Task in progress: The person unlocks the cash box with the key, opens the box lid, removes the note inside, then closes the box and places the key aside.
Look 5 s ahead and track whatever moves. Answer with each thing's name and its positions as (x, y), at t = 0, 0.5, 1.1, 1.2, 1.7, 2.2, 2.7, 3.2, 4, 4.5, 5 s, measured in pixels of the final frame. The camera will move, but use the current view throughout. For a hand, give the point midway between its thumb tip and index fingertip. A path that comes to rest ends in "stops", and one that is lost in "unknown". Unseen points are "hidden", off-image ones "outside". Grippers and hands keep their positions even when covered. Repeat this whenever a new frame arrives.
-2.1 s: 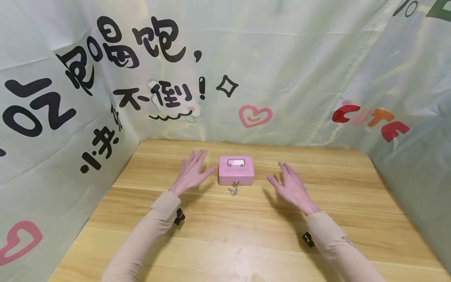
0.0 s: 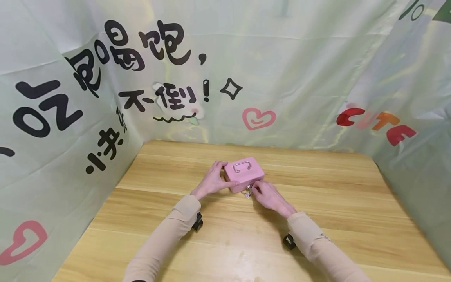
pink cash box: (245, 174) (244, 174) (244, 174) (244, 175) (246, 178) (248, 186) (248, 186) (248, 186) (248, 186) (248, 184) (248, 181)
small silver keys on a ring: (249, 191) (249, 191) (249, 191) (249, 192) (248, 197) (246, 206) stops
left hand: (236, 174) (236, 174) (236, 174) (236, 174) (237, 177) (238, 182) (238, 186) (237, 185) (236, 179) (236, 170) (235, 178)
right hand: (256, 191) (259, 192) (259, 190) (261, 188) (263, 180) (262, 185) (265, 186) (265, 185) (267, 179) (271, 176) (269, 170)

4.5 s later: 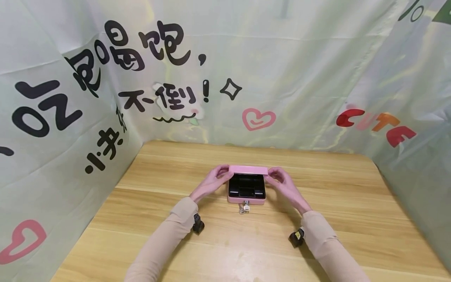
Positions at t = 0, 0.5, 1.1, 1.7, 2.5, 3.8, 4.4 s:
left hand: (236, 170) (235, 179) (235, 186) stops
right hand: (270, 176) (269, 171) (266, 174) (257, 182) (247, 186) stops

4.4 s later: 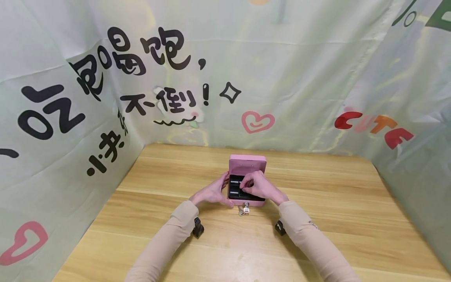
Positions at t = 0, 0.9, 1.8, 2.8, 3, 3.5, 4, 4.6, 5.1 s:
black plastic coin tray: (246, 189) (251, 186) (276, 185) (288, 183) stops
right hand: (246, 190) (252, 188) (277, 188) (289, 185) stops

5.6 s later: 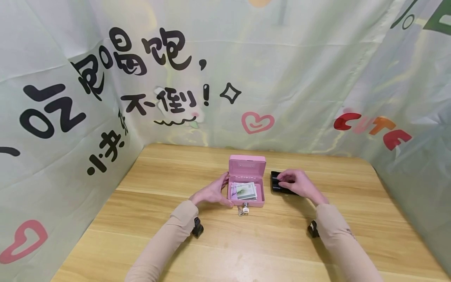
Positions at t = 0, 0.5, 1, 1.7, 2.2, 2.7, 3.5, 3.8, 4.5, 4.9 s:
folded green banknote: (246, 190) (246, 190) (246, 190) (246, 191) (245, 191) (246, 192) (252, 187) (263, 188) (283, 198) (285, 203)
right hand: (283, 183) (265, 185) (255, 187) (250, 188) (249, 186) (249, 187) (258, 183) (268, 184) (288, 193) (290, 199)

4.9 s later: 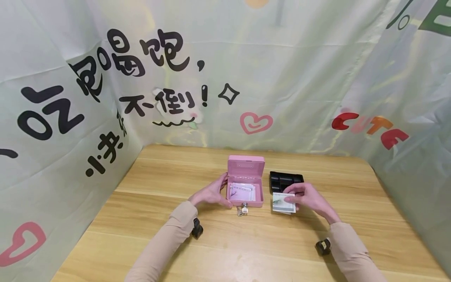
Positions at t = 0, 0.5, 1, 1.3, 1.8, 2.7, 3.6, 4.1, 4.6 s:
right hand: (289, 199) (288, 202) (287, 203) (288, 203) (289, 202) (294, 197) (278, 192) (266, 188) (255, 184)

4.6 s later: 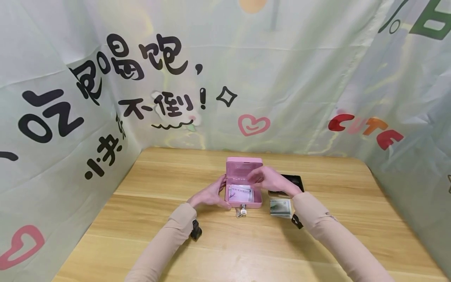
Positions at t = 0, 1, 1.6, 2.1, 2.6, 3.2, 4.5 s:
folded pink-purple banknote: (240, 194) (240, 194) (240, 194) (240, 194) (241, 193) (240, 193) (268, 190)
right hand: (253, 185) (247, 192) (246, 193) (246, 193) (247, 192) (246, 192) (277, 183)

